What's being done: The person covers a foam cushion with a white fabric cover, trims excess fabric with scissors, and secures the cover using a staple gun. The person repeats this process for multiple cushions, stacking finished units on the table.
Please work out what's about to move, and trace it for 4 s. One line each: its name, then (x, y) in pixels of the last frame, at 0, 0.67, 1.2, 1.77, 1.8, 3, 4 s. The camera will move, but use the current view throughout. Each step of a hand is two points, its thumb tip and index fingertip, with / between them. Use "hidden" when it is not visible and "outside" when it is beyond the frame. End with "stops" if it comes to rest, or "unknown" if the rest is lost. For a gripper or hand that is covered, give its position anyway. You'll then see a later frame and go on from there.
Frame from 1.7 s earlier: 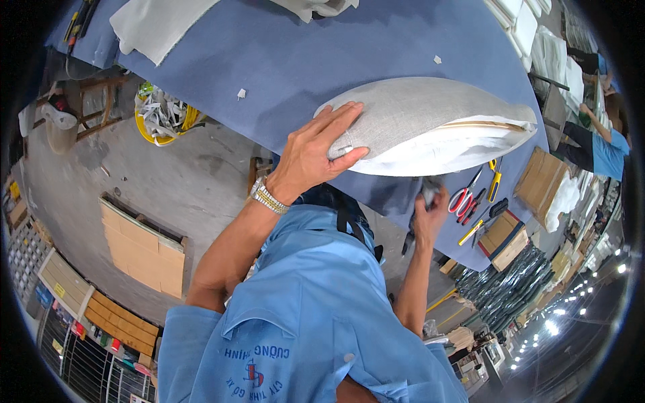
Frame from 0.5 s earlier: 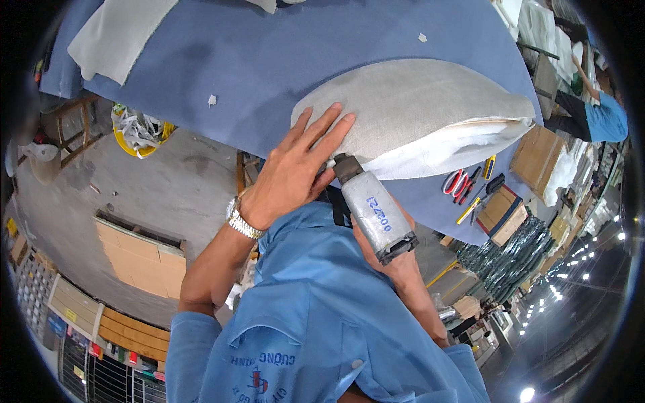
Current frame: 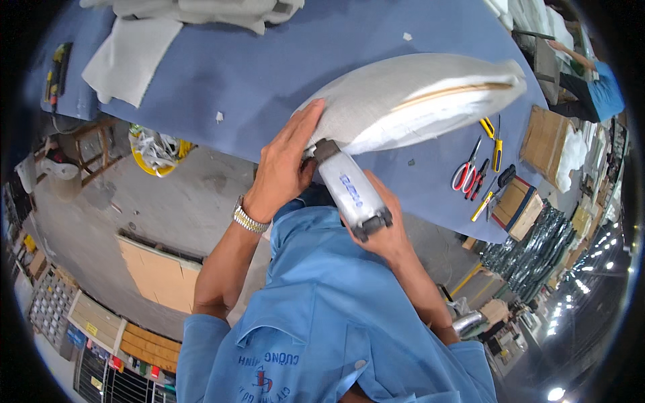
gray fabric-covered cushion: (408, 101) (412, 109) (412, 114) (397, 167) (398, 163) (419, 142) (398, 162)
silver pneumatic staple gun: (351, 189) (465, 204) stops
left hand: (308, 159)/(322, 102) (325, 161)/(332, 117) (314, 174)/(325, 132) (337, 189)/(335, 148) (355, 173)/(353, 135) (402, 181)/(450, 141) (443, 137)/(443, 99)
right hand: (339, 211)/(346, 181) (454, 146)/(478, 136) (484, 117)/(476, 114) (451, 157)/(465, 132) (450, 154)/(463, 129) (452, 165)/(448, 175) (438, 135)/(424, 139)

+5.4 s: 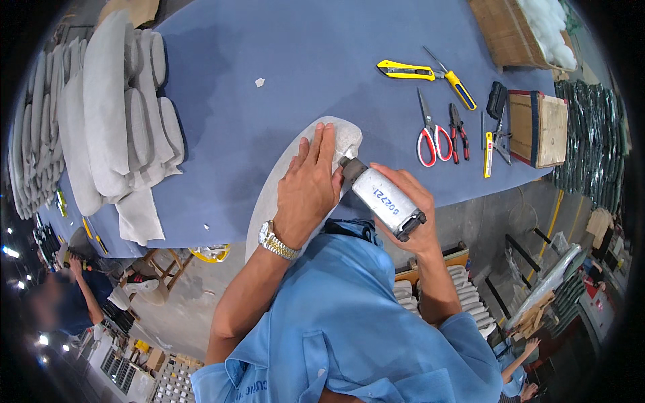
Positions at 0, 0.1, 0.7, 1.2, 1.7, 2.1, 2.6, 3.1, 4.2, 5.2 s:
gray fabric-covered cushion: (287, 201) (286, 201) (292, 200) (290, 205) (287, 200) (288, 205) (289, 206) (304, 209) (291, 196) (291, 199)
silver pneumatic staple gun: (383, 198) (382, 197) (385, 207) (373, 180) (376, 185) (381, 207) (386, 207) (416, 205) (374, 199) (370, 219)
left hand: (335, 173)/(327, 126) (334, 172)/(326, 126) (333, 182)/(329, 127) (325, 181)/(313, 119) (331, 180)/(315, 137) (331, 191)/(316, 145) (331, 191)/(318, 143) (341, 182)/(330, 146) (326, 193)/(307, 151) (321, 201)/(308, 155)
right hand: (374, 213)/(375, 165) (373, 211)/(374, 163) (370, 210)/(366, 163) (364, 196)/(362, 154) (367, 200)/(368, 162) (370, 214)/(367, 172) (370, 216)/(370, 175) (386, 224)/(386, 187) (359, 214)/(360, 179) (355, 231)/(351, 192)

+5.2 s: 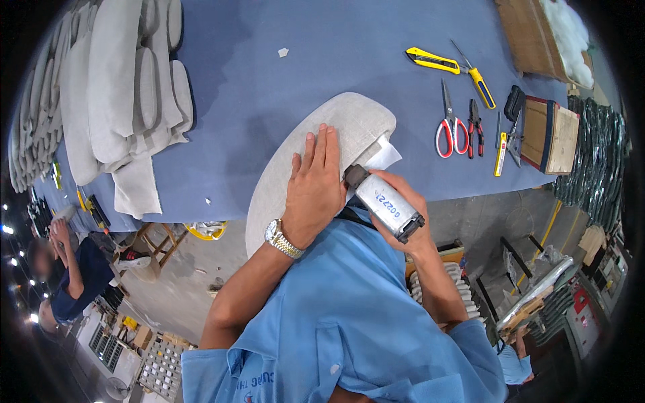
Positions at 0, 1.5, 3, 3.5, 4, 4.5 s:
gray fabric-covered cushion: (300, 176) (262, 70) (290, 87) stops
silver pneumatic staple gun: (384, 203) (407, 276) (452, 312) (516, 293) (559, 243) (576, 224)
strip of metal staples: (498, 130) (498, 130) (498, 130) (496, 123) (527, 115) (596, 237)
left hand: (337, 178)/(330, 129) (280, 108)/(261, 56) (481, 128)/(477, 117) (492, 107)/(484, 98) (513, 100)/(506, 88) (582, 228)/(586, 210)
right hand: (372, 212)/(373, 170) (390, 275)/(421, 265) (450, 350)/(465, 339) (523, 331)/(530, 313) (571, 266)/(571, 245) (589, 228)/(593, 198)

